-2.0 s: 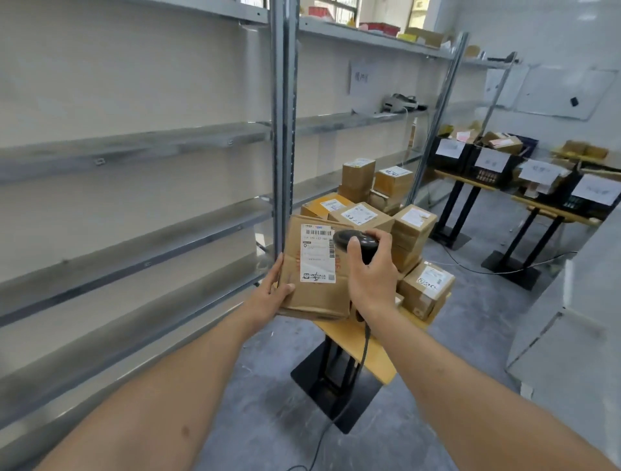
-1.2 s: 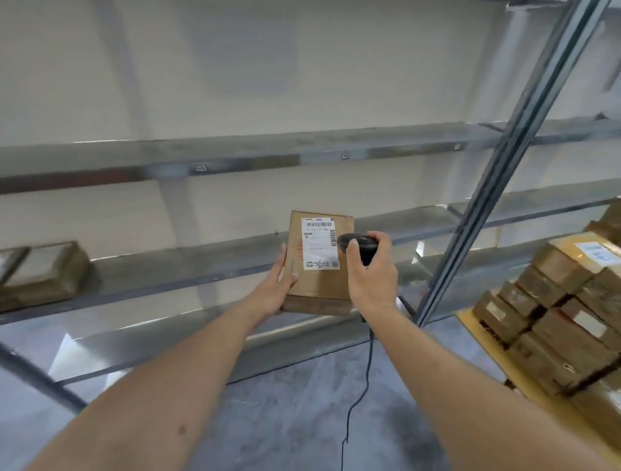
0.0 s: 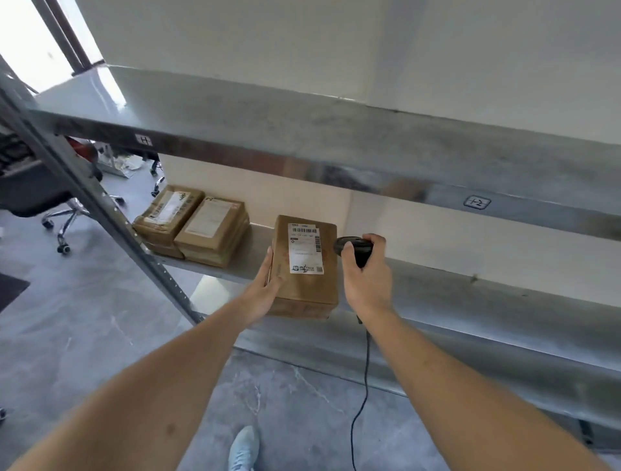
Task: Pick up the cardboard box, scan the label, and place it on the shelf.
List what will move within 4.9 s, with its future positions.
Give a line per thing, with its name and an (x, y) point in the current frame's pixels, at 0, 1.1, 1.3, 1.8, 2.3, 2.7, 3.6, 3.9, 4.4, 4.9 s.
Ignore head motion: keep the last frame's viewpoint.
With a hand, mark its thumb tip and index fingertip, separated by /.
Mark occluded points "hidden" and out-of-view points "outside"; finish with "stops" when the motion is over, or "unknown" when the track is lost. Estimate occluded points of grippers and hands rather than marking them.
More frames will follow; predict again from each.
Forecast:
black handheld barcode scanner: (354, 250) (317, 237) (311, 236) (304, 230) (336, 249) (459, 366) hidden hidden hidden hidden
large cardboard box with white barcode label: (305, 265) (270, 241) (264, 239) (257, 238) (256, 234) (256, 234) hidden hidden hidden hidden
left hand: (290, 267)/(273, 241) (290, 269)/(296, 232) (283, 267)/(290, 231) (276, 263)/(283, 230) (302, 258)/(306, 237) (389, 339)/(401, 299) unknown
right hand: (351, 245)/(363, 239) (314, 231)/(329, 229) (308, 229)/(322, 228) (301, 222)/(316, 223) (334, 240)/(352, 242) (457, 355)/(482, 357) unknown

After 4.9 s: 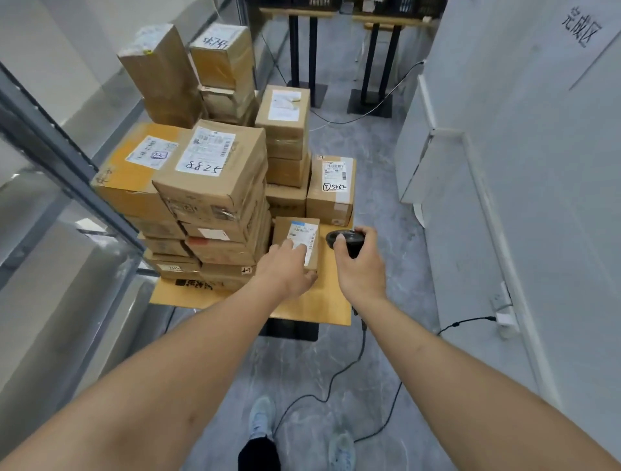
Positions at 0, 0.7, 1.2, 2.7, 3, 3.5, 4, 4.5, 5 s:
black handheld barcode scanner: (346, 241) (339, 243) (352, 248) (418, 220) (284, 234) outside outside hidden hidden
small cardboard box with blue-marked label: (297, 240) (297, 243) (314, 253) (321, 139) (164, 143) outside outside hidden hidden
left hand: (316, 270)/(302, 253) (319, 262)/(286, 239) (324, 283)/(302, 239) (345, 233)/(282, 108) (229, 251)/(69, 110) outside outside unknown
right hand: (343, 235)/(352, 231) (336, 238)/(345, 235) (350, 244)/(357, 242) (415, 222)/(433, 197) (271, 227)/(311, 196) outside outside unknown

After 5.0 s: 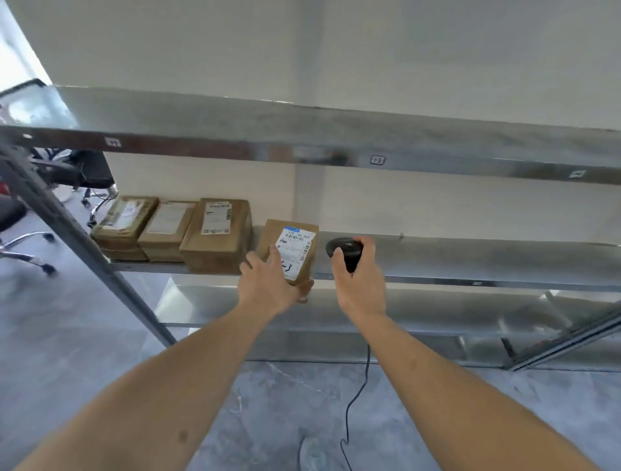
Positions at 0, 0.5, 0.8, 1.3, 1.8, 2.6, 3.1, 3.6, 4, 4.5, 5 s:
black handheld barcode scanner: (345, 251) (317, 223) (314, 221) (312, 220) (325, 222) (374, 242) outside hidden hidden hidden outside
small cardboard box with blue-marked label: (288, 252) (276, 241) (275, 237) (270, 232) stops
left hand: (315, 281)/(269, 244) (300, 254)/(263, 230) (296, 249)/(263, 227) (290, 237)/(273, 222) (290, 239)/(274, 227) (330, 253)/(329, 234) (503, 369)/(495, 335) outside outside outside outside
right hand: (340, 249)/(354, 241) (313, 221)/(323, 214) (310, 220)/(319, 214) (309, 217)/(319, 213) (322, 219)/(331, 215) (370, 234)/(386, 233) outside unknown

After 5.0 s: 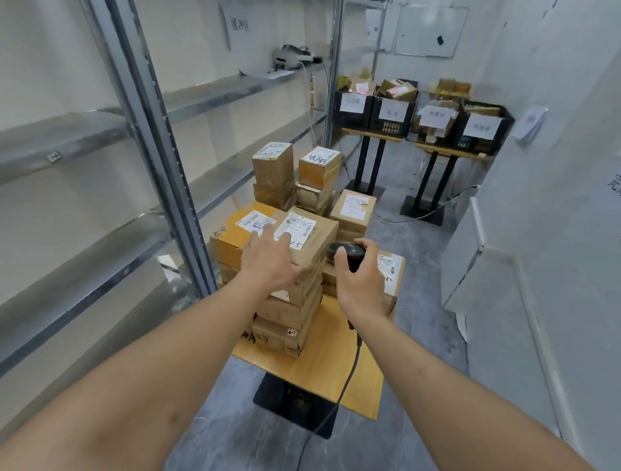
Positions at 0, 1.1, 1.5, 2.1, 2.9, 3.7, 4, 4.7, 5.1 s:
black handheld barcode scanner: (347, 253) (362, 252) (326, 317) (188, 375) (81, 416) outside hidden outside outside
cardboard box marked 8825: (301, 240) (313, 250) (290, 285) (163, 326) (37, 397) outside outside outside outside
left hand: (316, 263)/(287, 236) (326, 289)/(295, 243) (286, 367)/(260, 281) (114, 461)/(87, 336) outside outside unknown
right hand: (345, 248)/(355, 242) (360, 245)/(370, 239) (324, 314)/(338, 294) (177, 375)/(196, 343) (69, 418)/(87, 384) outside unknown

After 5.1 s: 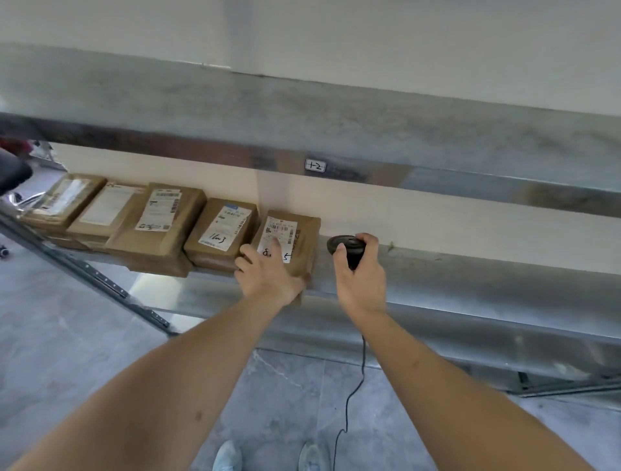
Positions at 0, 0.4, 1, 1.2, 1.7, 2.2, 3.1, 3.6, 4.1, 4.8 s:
black handheld barcode scanner: (346, 249) (334, 250) (326, 250) (326, 247) (321, 244) (323, 244) outside hidden hidden hidden
left hand: (310, 276)/(270, 242) (305, 275)/(297, 234) (299, 274)/(292, 236) (299, 273)/(289, 235) (296, 271)/(289, 234) (290, 260)/(283, 242) outside/(428, 459) unknown
right hand: (344, 246)/(357, 236) (331, 246)/(345, 241) (323, 246)/(338, 241) (323, 244)/(338, 238) (318, 240)/(332, 234) (319, 240)/(334, 232) outside unknown

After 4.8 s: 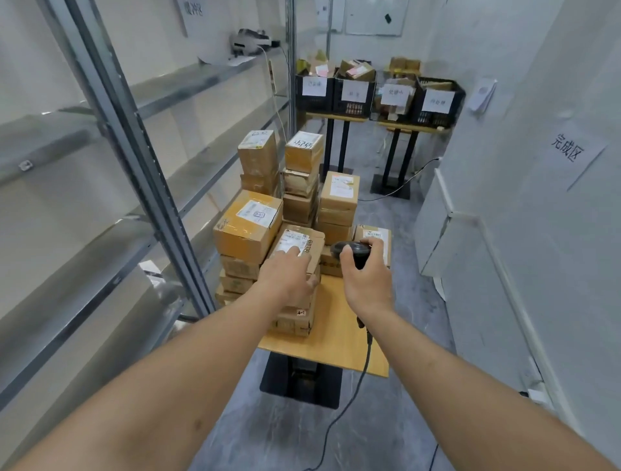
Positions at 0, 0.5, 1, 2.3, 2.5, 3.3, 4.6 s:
black handheld barcode scanner: (351, 253) (341, 234) (344, 237) (363, 254) (353, 283) outside outside
cardboard box printed DOLLO: (296, 251) (295, 252) (298, 255) (312, 271) (300, 292) (90, 459) outside
left hand: (317, 274)/(307, 258) (319, 263)/(301, 257) (325, 273)/(301, 252) (347, 305)/(301, 263) (339, 340)/(287, 287) outside outside
right hand: (349, 246)/(359, 240) (339, 228)/(344, 226) (344, 232)/(347, 229) (364, 247)/(366, 242) (354, 277)/(354, 267) outside/(153, 461) outside

